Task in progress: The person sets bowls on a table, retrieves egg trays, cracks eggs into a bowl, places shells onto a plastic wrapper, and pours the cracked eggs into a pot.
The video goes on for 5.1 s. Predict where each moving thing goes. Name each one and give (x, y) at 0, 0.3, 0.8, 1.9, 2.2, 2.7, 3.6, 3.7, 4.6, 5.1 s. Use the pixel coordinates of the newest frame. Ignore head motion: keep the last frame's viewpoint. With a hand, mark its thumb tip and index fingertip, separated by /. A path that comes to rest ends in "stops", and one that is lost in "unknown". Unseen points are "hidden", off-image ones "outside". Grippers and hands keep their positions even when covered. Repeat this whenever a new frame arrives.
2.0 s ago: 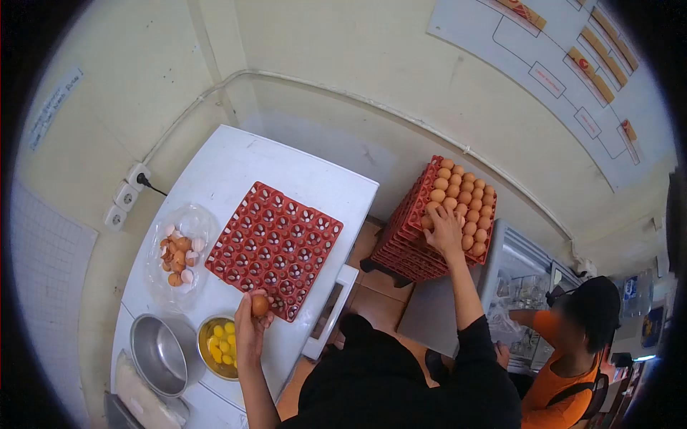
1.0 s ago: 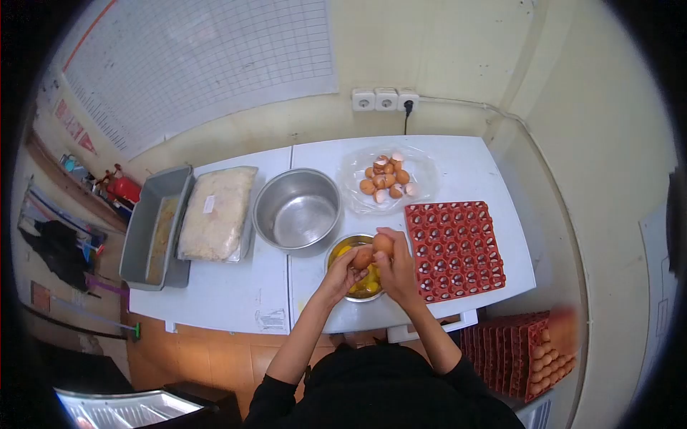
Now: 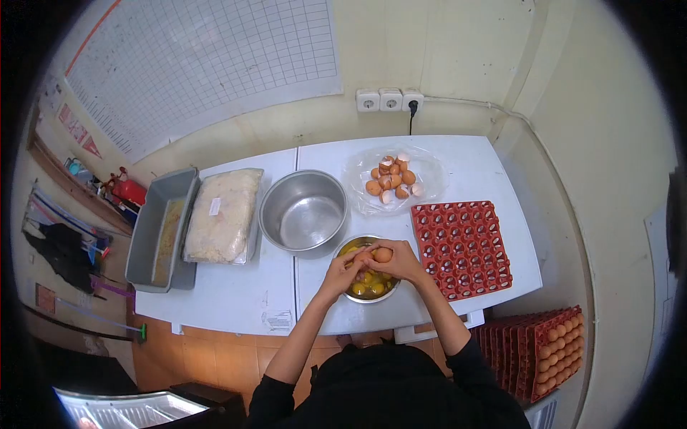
brown egg: (364, 257) (364, 259) (368, 257) (389, 181) hidden hidden hidden hidden hidden hidden
brown egg: (382, 254) (383, 255) (387, 255) (439, 249) (477, 287) (464, 269) (370, 261) (361, 262) (347, 256) (348, 257)
brown egg: (559, 333) (559, 333) (559, 333) (559, 333) (559, 333) (556, 334) (391, 258) (376, 258) (367, 255) (369, 256)
left hand: (365, 258)/(367, 247) (367, 260)/(368, 244) (367, 263)/(371, 235) (393, 201)/(394, 178) (477, 277)/(478, 268) (471, 255)/(474, 266) (366, 245)/(380, 242) (353, 247)/(369, 245) (367, 257)/(362, 246) (365, 260)/(361, 248)
right hand: (368, 260)/(370, 248) (370, 262)/(372, 250) (375, 260)/(374, 244) (425, 247)/(432, 234) (472, 289)/(489, 266) (553, 337)/(562, 328) (390, 264)/(394, 241) (374, 262)/(375, 239) (368, 257)/(371, 244) (370, 261)/(372, 245)

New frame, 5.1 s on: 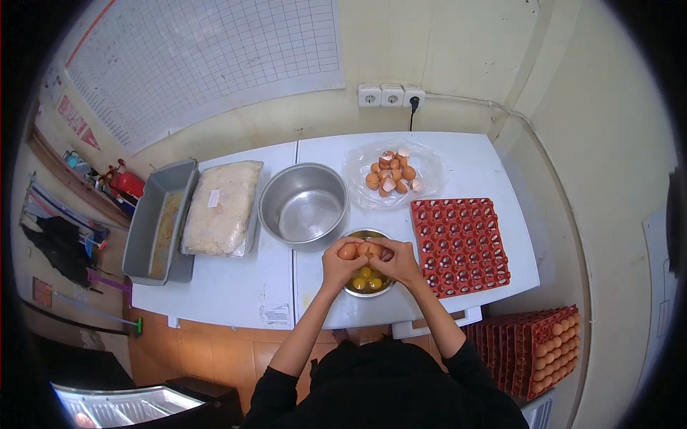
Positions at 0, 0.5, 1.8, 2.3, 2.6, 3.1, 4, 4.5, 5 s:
small steel bowl: (368, 264) (368, 264) (384, 225) (343, 161) (321, 155) (320, 163) (383, 249) stops
brown egg: (348, 251) (347, 262) (276, 290) (284, 292) (283, 292) (298, 293) (391, 260) (528, 314) (543, 311)
left hand: (365, 254)/(361, 242) (357, 258)/(360, 245) (290, 281)/(283, 278) (293, 282)/(291, 278) (291, 283)/(289, 278) (291, 281)/(294, 274) (398, 246)/(402, 244) (539, 317)/(541, 309) (553, 318)/(552, 313)
right hand: (370, 254)/(372, 238) (382, 259)/(372, 235) (414, 223)/(411, 218) (375, 147)/(377, 137) (352, 152)/(352, 125) (358, 165)/(354, 137) (493, 295)/(490, 293) (556, 386)/(552, 389) (556, 386)/(550, 390)

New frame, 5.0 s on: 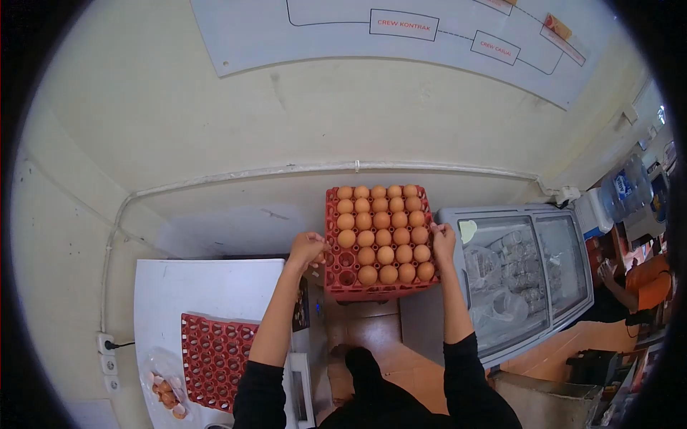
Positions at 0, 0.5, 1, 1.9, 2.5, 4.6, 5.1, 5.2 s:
red tray filled with eggs: (380, 237) (368, 239) (346, 273) (311, 286) (310, 283) hidden hidden hidden
left hand: (330, 243)/(325, 241) (306, 277)/(303, 275) (338, 370)/(333, 372) (314, 376)/(314, 376) (212, 304)/(213, 301) unknown
right hand: (433, 221)/(436, 229) (436, 202)/(439, 210) (345, 188)/(357, 192) (310, 202)/(324, 204) (383, 252)/(388, 261) unknown

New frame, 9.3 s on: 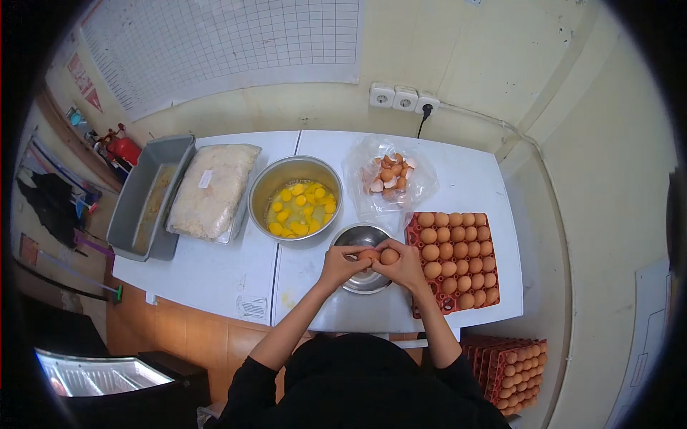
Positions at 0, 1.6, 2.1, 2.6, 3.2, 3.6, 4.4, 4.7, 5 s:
brown egg: (389, 256) hidden hidden hidden (409, 255) (393, 249) (409, 247) (473, 294) (482, 314)
brown egg: (432, 269) hidden hidden hidden (378, 255) (371, 248) (375, 226) hidden hidden
left hand: (371, 259)/(371, 249) (460, 317)/(472, 295) unknown
right hand: (372, 259)/(380, 248) (496, 365)/(495, 365) unknown

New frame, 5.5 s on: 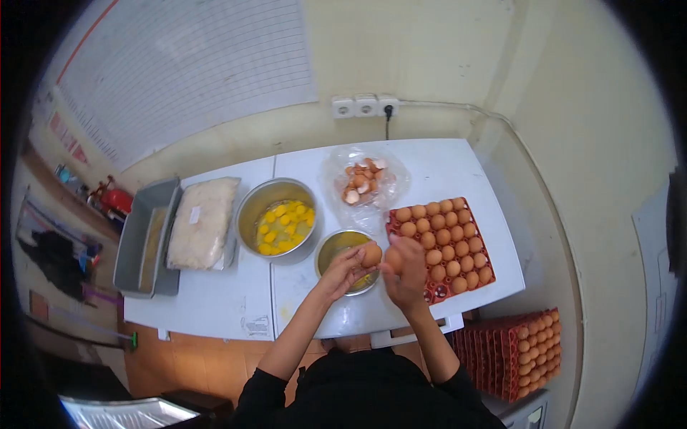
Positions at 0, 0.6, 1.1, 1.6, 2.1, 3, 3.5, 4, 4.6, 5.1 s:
brown egg: (395, 258) (362, 254) (370, 254) (384, 242) (472, 268) (363, 244) (364, 251) (376, 251) (463, 252) (375, 237)
brown egg: (369, 255) (344, 258) (348, 258) (354, 240) (353, 196) stops
brown egg: (408, 228) (408, 228) (408, 228) (408, 228) (408, 227) (340, 254) (343, 256) (351, 252) hidden hidden
brown egg: (403, 214) (403, 214) (403, 214) (403, 214) (403, 214) (403, 214) (403, 214) (403, 214) (404, 212) (362, 239)
left hand: (362, 248)/(371, 242) (342, 256)/(347, 246) (348, 267)/(351, 241) (361, 248)/(359, 221) (414, 237)/(415, 215) (332, 245)/(342, 241) (346, 258)/(350, 240) (360, 260)/(360, 228) (407, 218)/(407, 206) (357, 238)/(362, 230)
right hand: (383, 259)/(393, 237) (346, 256)/(348, 240) (358, 259)/(356, 242) (366, 242)/(372, 226) (462, 256)/(463, 254) (356, 237)/(359, 230) (352, 256)/(354, 242) (363, 254)/(365, 237) (450, 244)/(452, 241) (369, 243)/(370, 226)

